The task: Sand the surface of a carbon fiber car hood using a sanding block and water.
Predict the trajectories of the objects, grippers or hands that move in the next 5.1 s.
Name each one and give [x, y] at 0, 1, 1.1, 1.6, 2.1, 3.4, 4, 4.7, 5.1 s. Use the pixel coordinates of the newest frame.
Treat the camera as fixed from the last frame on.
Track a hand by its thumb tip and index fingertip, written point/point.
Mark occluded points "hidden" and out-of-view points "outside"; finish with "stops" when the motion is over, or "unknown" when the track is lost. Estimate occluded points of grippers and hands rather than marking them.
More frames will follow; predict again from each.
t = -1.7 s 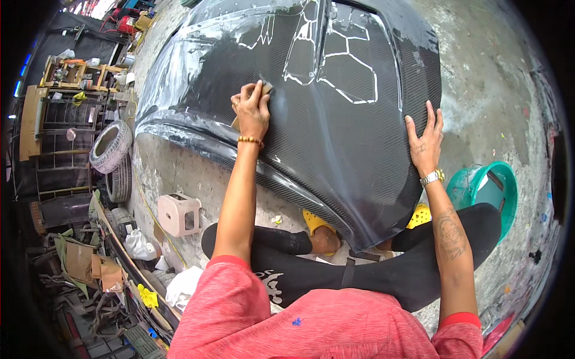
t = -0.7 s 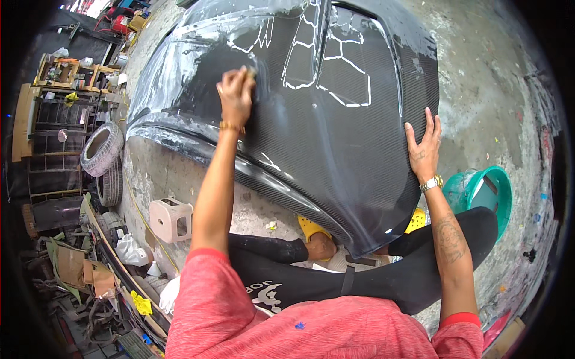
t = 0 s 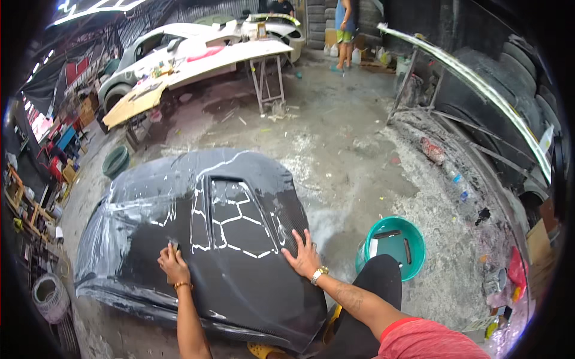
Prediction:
left hand: [178, 252]/[170, 243] [179, 244]/[170, 236] [179, 244]/[170, 236] [180, 244]/[171, 236] [182, 243]/[173, 235] stops
right hand: [284, 251]/[297, 229] [285, 245]/[297, 224] [285, 245]/[298, 224] [286, 244]/[299, 223] [288, 243]/[301, 222] [291, 240]/[304, 218] stops

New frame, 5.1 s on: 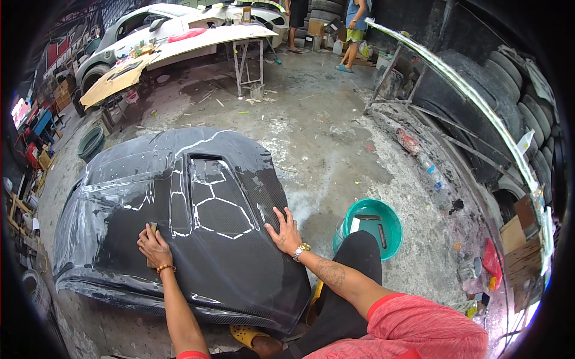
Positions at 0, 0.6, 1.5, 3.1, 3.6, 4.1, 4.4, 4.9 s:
left hand: [156, 232]/[146, 224] [155, 232]/[145, 224] [156, 231]/[146, 224] [155, 232]/[145, 224] [154, 231]/[145, 224] [155, 230]/[146, 223] [156, 234]/[146, 226] [170, 231]/[164, 218]
right hand: [266, 227]/[276, 207] [266, 227]/[276, 207] [267, 226]/[277, 206] [266, 226]/[276, 206] [266, 226]/[276, 206] [267, 225]/[278, 205] [268, 227]/[278, 207] [292, 223]/[298, 204]

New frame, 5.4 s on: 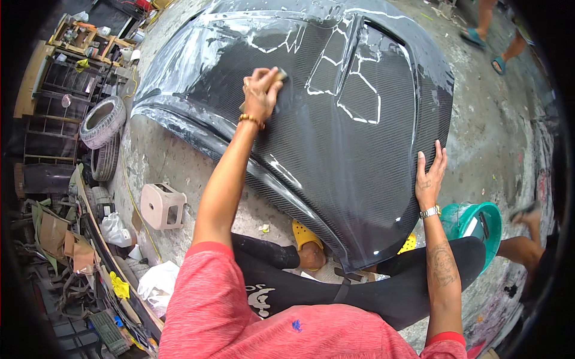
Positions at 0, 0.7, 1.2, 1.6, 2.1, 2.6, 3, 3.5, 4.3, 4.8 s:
sanding block wrapped in sandpaper: [264, 91] [261, 91] [259, 91] [254, 79] [267, 107] [268, 144] [281, 128] [293, 101] [310, 160] [375, 132]
left hand: [283, 91]/[284, 76] [279, 93]/[280, 78] [276, 90]/[276, 74] [266, 76]/[266, 62] [282, 112]/[288, 96] [282, 137]/[285, 121] [289, 120]/[288, 106] [302, 99]/[299, 87] [309, 141]/[315, 139] [368, 111]/[377, 113]
right hand: [424, 156]/[441, 143] [426, 154]/[443, 140] [424, 152]/[442, 138] [422, 152]/[440, 138] [429, 153]/[447, 140] [423, 150]/[441, 137] [415, 144]/[435, 134] [396, 127]/[418, 120] [469, 189]/[464, 191] [492, 141]/[484, 142]

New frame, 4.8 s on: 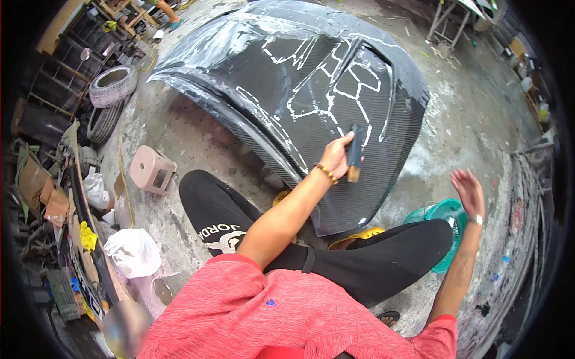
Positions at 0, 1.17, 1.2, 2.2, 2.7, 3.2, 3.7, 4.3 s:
sanding block wrapped in sandpaper: [355, 153] [265, 122] [260, 125] [247, 129] [300, 134] [325, 150] [335, 117] [341, 134]
left hand: [351, 132]/[359, 135] [275, 128]/[281, 116] [273, 131]/[280, 118] [258, 128]/[258, 116] [250, 94]/[239, 90] [234, 112]/[212, 123] [237, 113]/[215, 122] [232, 117]/[208, 126]
right hand: [467, 172]/[458, 173] [385, 167]/[396, 145] [386, 168]/[397, 146] [376, 160]/[389, 138] [310, 134]/[330, 118] [314, 146]/[313, 136] [325, 127]/[320, 123] [335, 139]/[328, 136]

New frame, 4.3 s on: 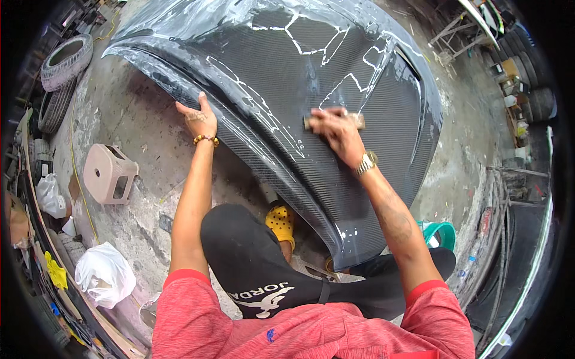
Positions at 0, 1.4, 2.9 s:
sanding block wrapped in sandpaper: [333, 122] [323, 131] [404, 150]
left hand: [208, 90]/[179, 99] [207, 85]/[178, 95] [272, 78]/[241, 48]
right hand: [325, 126]/[318, 122] [311, 128]/[300, 125] [401, 149]/[402, 140]

